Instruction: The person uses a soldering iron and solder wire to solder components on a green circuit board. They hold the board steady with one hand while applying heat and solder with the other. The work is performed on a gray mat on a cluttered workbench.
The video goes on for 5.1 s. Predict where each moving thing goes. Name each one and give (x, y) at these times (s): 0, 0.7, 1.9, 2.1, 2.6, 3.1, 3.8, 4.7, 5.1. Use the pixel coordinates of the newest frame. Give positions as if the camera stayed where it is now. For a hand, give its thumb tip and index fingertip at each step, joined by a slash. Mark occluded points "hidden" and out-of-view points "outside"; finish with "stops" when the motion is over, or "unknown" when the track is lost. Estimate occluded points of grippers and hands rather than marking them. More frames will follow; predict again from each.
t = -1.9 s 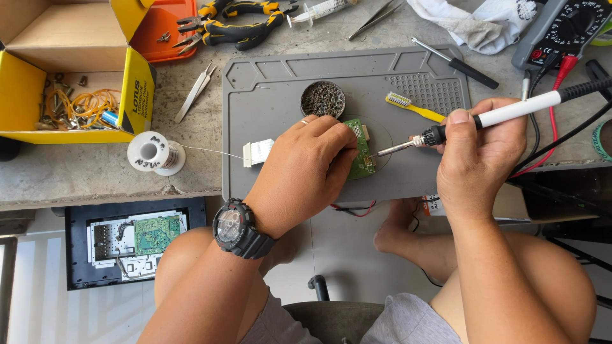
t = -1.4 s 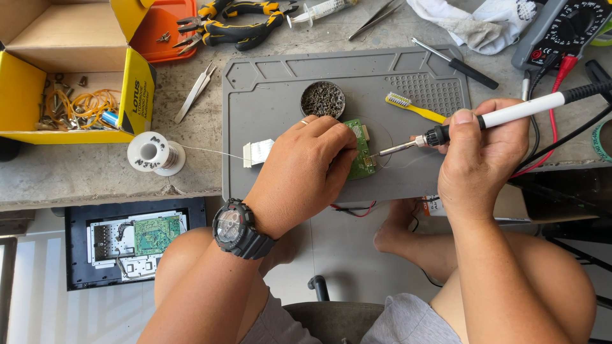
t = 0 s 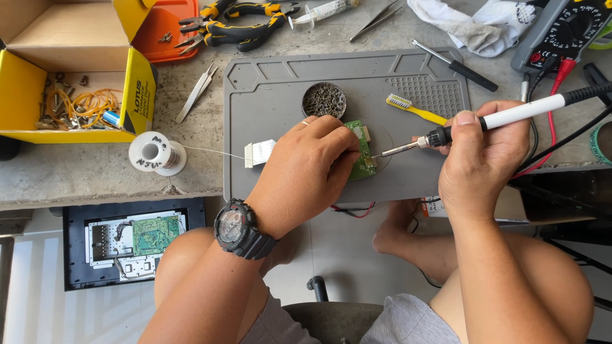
white and black soldering iron: (495, 120) (494, 121) (492, 120) (492, 119) (491, 121) (494, 121) (499, 122) (497, 122) (502, 135)
left hand: (352, 151)/(351, 154) (356, 150)/(352, 154) (356, 149)/(353, 154) (353, 148)/(349, 152) (350, 150)/(350, 153) (343, 141)/(351, 144) (344, 152)/(346, 154) stops
right hand: (467, 117)/(478, 119) (465, 117)/(478, 118) (464, 116)/(476, 120) (463, 117)/(474, 121) (464, 118)/(475, 120) (465, 118)/(476, 118) (467, 119)/(479, 119) (465, 120)/(478, 121) (477, 128)/(492, 124)

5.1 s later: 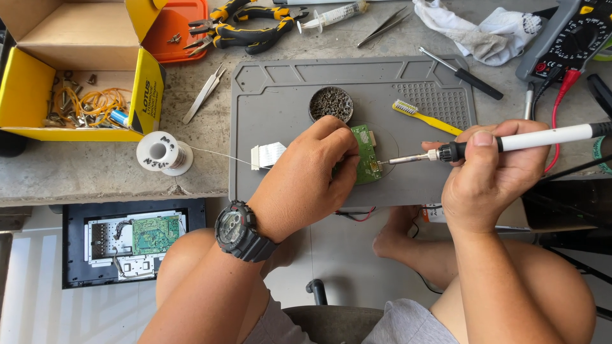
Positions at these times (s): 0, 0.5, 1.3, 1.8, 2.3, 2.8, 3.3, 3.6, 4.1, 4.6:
right hand: (484, 136)/(499, 133) (477, 131)/(490, 133) (473, 132)/(486, 134) (475, 131)/(486, 134) (472, 132)/(485, 134) (472, 131)/(485, 134) (480, 144)/(489, 144) (479, 140)/(487, 142) stops

